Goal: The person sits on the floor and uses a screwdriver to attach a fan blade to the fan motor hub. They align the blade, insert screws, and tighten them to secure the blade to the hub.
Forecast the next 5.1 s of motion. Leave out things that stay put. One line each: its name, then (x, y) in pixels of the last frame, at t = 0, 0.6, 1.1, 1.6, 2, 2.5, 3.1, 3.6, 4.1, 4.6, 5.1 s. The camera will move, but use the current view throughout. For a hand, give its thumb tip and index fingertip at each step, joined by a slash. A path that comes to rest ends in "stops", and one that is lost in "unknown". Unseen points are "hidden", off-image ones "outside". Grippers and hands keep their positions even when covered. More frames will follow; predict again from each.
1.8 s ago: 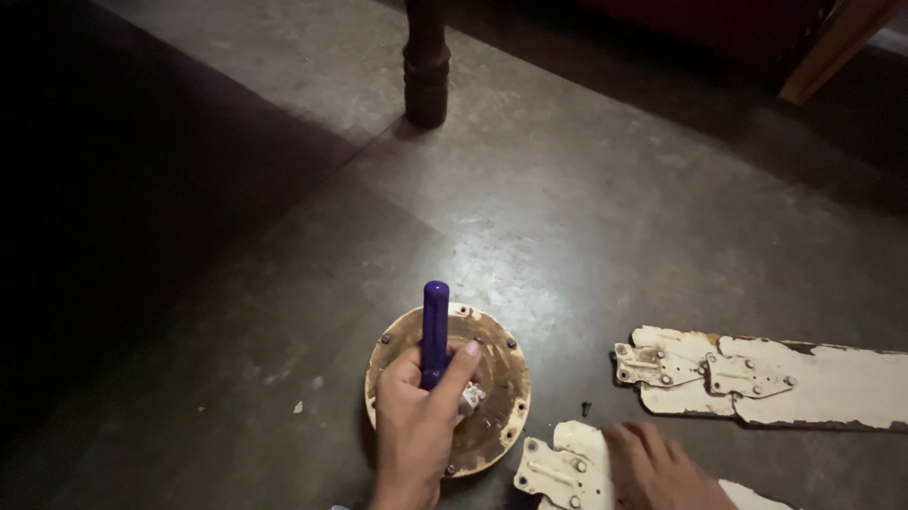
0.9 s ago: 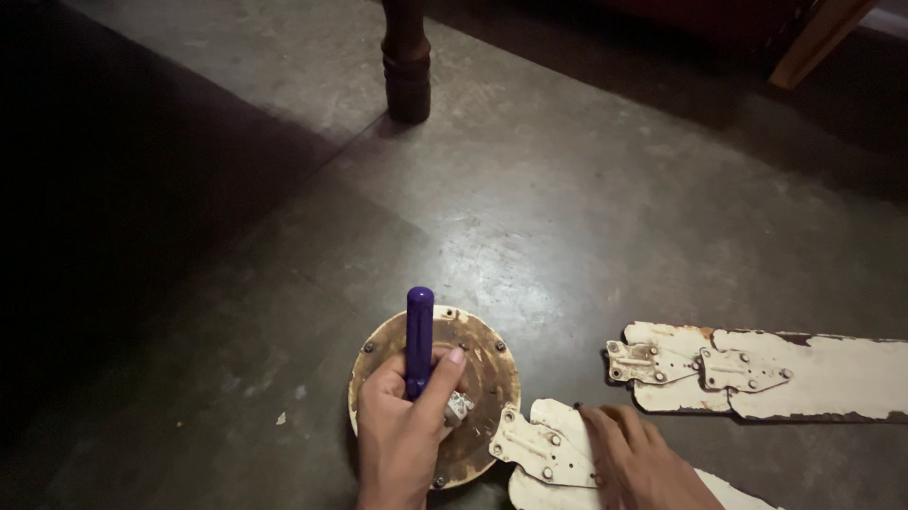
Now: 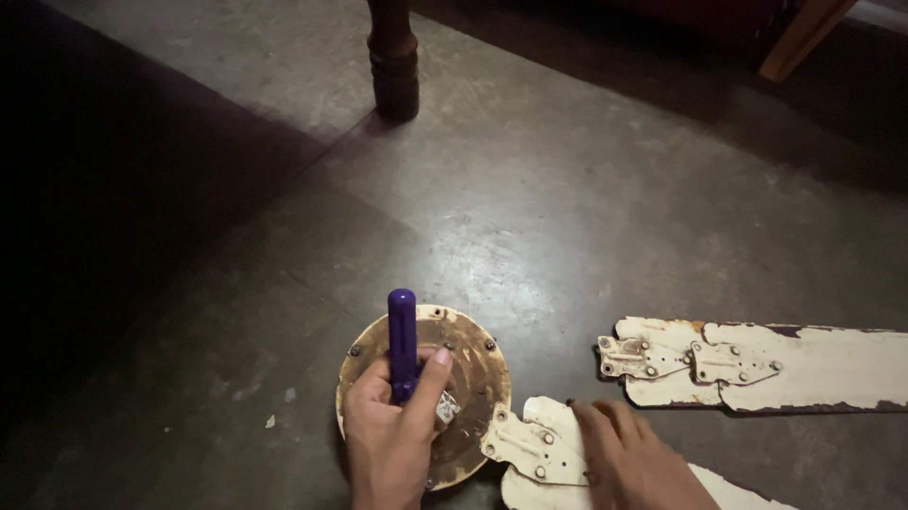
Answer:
purple-handled screwdriver: (403, 373) (405, 375) (502, 440) (500, 441) (473, 467) (487, 480) (484, 483) (493, 480) (490, 478) stops
chipped cream fan blade: (627, 477) (626, 476) (608, 489) (608, 489) (687, 489) (674, 476) (665, 471) (668, 464) (652, 468) stops
small dark screw: hidden hidden hidden (534, 428) (526, 424) (516, 420) hidden hidden hidden hidden hidden
left hand: (443, 357)/(444, 360) (445, 357)/(445, 361) (536, 439)/(529, 431) (536, 440)/(530, 427) (501, 450)/(489, 445) (529, 488)/(501, 465) (518, 484)/(498, 469) (516, 480)/(492, 460) (515, 476)/(491, 449) (510, 469)/(491, 462) (515, 469)/(490, 458)
right hand: (598, 467)/(580, 397) (600, 476)/(580, 399) (568, 414)/(551, 384) (550, 433)/(538, 434) (543, 422)/(539, 412) (528, 428)/(522, 408) (523, 438)/(496, 409) (521, 429)/(494, 413) (498, 425)/(505, 409) (487, 412)/(497, 404) (516, 431)/(490, 401)

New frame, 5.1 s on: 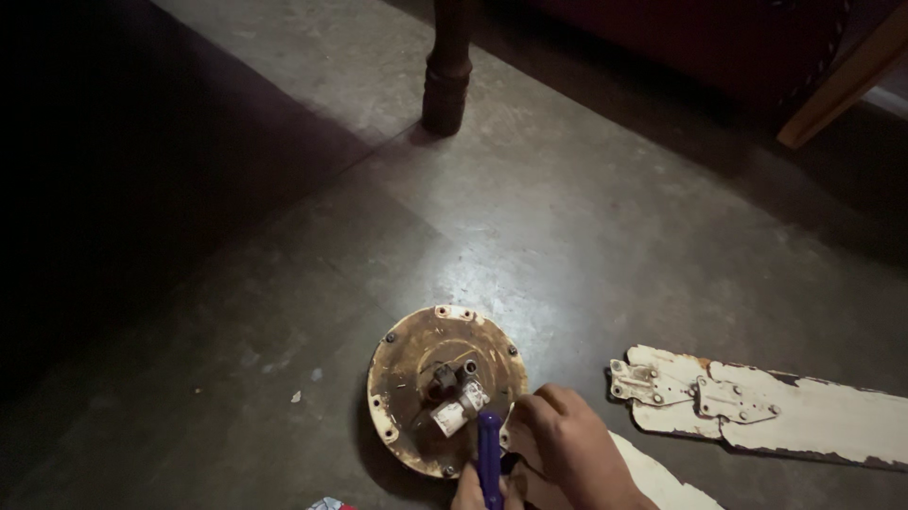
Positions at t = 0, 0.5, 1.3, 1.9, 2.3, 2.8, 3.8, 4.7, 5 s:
purple-handled screwdriver: (490, 479) (488, 479) (489, 477) (485, 478) (482, 478) (483, 476) (488, 478) (352, 318) (381, 341)
chipped cream fan blade: (650, 484) (665, 481) (662, 479) (658, 478) (593, 504) (591, 500) (682, 500) outside outside
left hand: (520, 474)/(495, 462) (513, 481)/(495, 466) (505, 495)/(498, 479) (510, 479)/(496, 487) (511, 478)/(496, 480) (511, 476)/(497, 466) (509, 476)/(498, 467) (400, 307)/(372, 339) (425, 334)/(400, 356)
right hand: (538, 431)/(517, 400) (544, 440)/(518, 407) (538, 420)/(512, 411) (513, 414)/(524, 417) (513, 396)/(547, 419) (523, 416)/(524, 393) (528, 415)/(518, 398) (534, 405)/(539, 402) (535, 404)/(538, 401)

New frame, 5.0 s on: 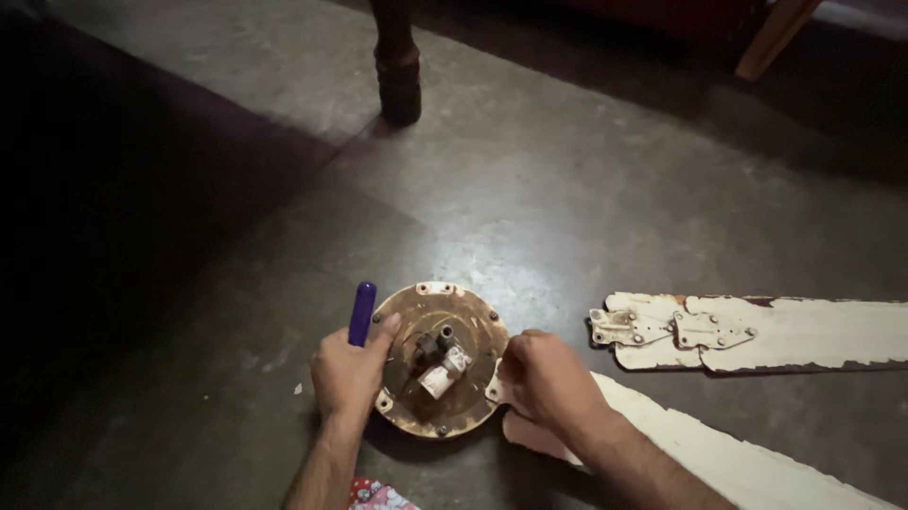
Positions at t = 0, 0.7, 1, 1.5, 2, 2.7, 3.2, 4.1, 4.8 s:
purple-handled screwdriver: (359, 333) (372, 344) (367, 349) (505, 405) (498, 396) (502, 392) (500, 395) (491, 399) (489, 400)
left hand: (398, 319)/(380, 344) (401, 326)/(384, 356) (397, 334)/(380, 364) (503, 407)/(498, 381) (502, 391)/(499, 362) (515, 390)/(518, 403) (514, 390)/(521, 403) (506, 396)/(510, 397) (502, 397)/(502, 409)
right hand: (509, 367)/(512, 365) (524, 361)/(521, 361) (528, 363)/(524, 358) (519, 375)/(525, 365) (513, 360)/(532, 360) (508, 350)/(539, 360) (522, 374)/(521, 365) (519, 390)/(519, 379) (505, 360)/(534, 373)

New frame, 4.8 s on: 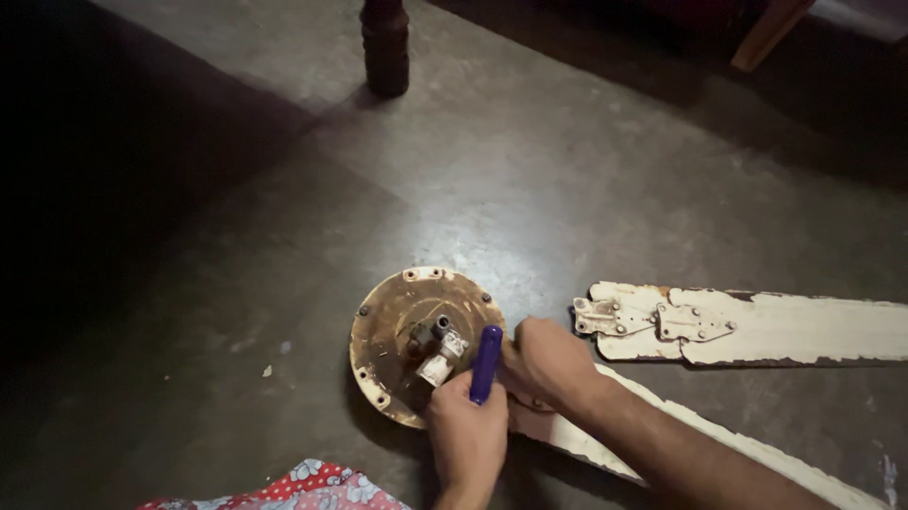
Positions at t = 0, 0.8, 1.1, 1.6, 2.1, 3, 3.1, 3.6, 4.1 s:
purple-handled screwdriver: (481, 384) (483, 378) (476, 378) (516, 361) (628, 325) (618, 340) (621, 343) (613, 343) (600, 343)
chipped cream fan blade: (695, 428) (688, 420) (686, 426) (685, 434) (645, 439) (617, 420) (614, 420) (625, 423) (626, 424)
left hand: (495, 381)/(493, 394) (494, 371)/(492, 389) (488, 369)/(488, 389) (531, 345)/(546, 370) (529, 373)/(521, 368) (501, 370)/(504, 352) (497, 369)/(502, 351) (501, 370)/(501, 350) (497, 372)/(497, 358)
right hand: (496, 344)/(524, 357) (499, 363)/(516, 363) (494, 345)/(517, 359) (542, 415)/(545, 398) (645, 358)/(617, 369) (618, 328)/(598, 330) (613, 331)/(598, 327) (632, 329)/(619, 323) (617, 347)/(628, 324)

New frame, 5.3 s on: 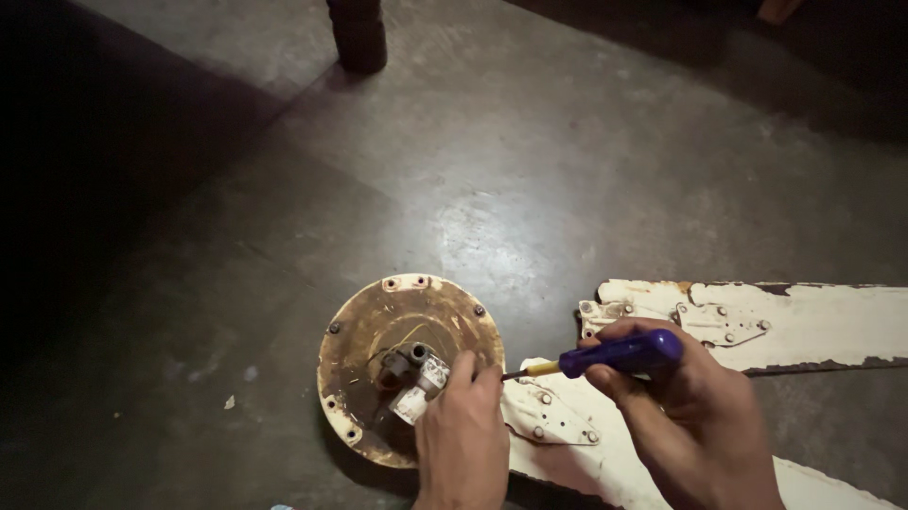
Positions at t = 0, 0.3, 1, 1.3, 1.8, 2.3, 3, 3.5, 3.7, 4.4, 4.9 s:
purple-handled screwdriver: (589, 360) (581, 369) (576, 359) (578, 360) (572, 374) (560, 372) (548, 381) (558, 367) (560, 350) (563, 360) (556, 362)
chipped cream fan blade: (636, 468) (619, 465) (742, 497) (748, 499) (748, 499) (725, 484) (736, 483) (733, 487) (749, 483) (725, 480) (745, 487)
left hand: (490, 396)/(494, 369) (496, 393)/(496, 371) (506, 385)/(498, 373) (504, 386)/(499, 376) (506, 388)/(500, 374) (502, 382)/(497, 378) (502, 381)/(497, 382) (505, 380)/(498, 377) (505, 377)/(497, 377) (502, 381)/(499, 375) (498, 387)/(499, 377)
right hand: (602, 377)/(603, 343) (588, 387)/(596, 345) (564, 372)/(592, 341) (571, 373)/(582, 324) (558, 388)/(580, 350) (539, 380)/(568, 344) (548, 408)/(543, 354) (537, 380)/(564, 345) (553, 371)/(569, 325) (534, 358)/(596, 343) (543, 377)/(544, 332)

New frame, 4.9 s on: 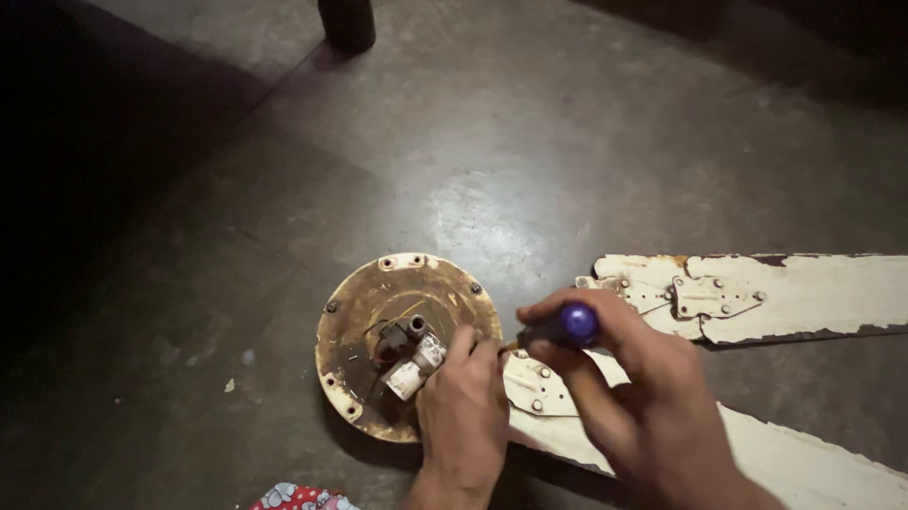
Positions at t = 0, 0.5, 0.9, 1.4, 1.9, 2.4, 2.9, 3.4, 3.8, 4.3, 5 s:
purple-handled screwdriver: (546, 333) (553, 329) (557, 333) (537, 334) (526, 350) (556, 335) (549, 331) (529, 336) (530, 333) (544, 326) (511, 345)
chipped cream fan blade: (738, 450) (731, 449) (729, 454) (741, 456) (733, 440) (725, 451) (725, 452) (734, 449) (729, 451) (734, 450) (705, 449)
left hand: (492, 363)/(493, 354) (497, 354)/(495, 353) (511, 361)/(496, 355) (492, 356)/(492, 356) (488, 354)/(490, 354) (494, 353)/(494, 361) (495, 358)/(491, 347) (489, 359)/(494, 352) (496, 360)/(492, 352) (491, 365)/(492, 352) (498, 356)/(493, 348)
right hand: (534, 349)/(534, 303) (533, 341)/(558, 286) (536, 336)/(567, 301) (534, 348)/(544, 302) (514, 378)/(507, 292) (526, 341)/(545, 314) (534, 330)/(549, 309) (530, 358)/(522, 305) (530, 352)/(531, 312) (532, 339)/(549, 303) (516, 359)/(524, 312)

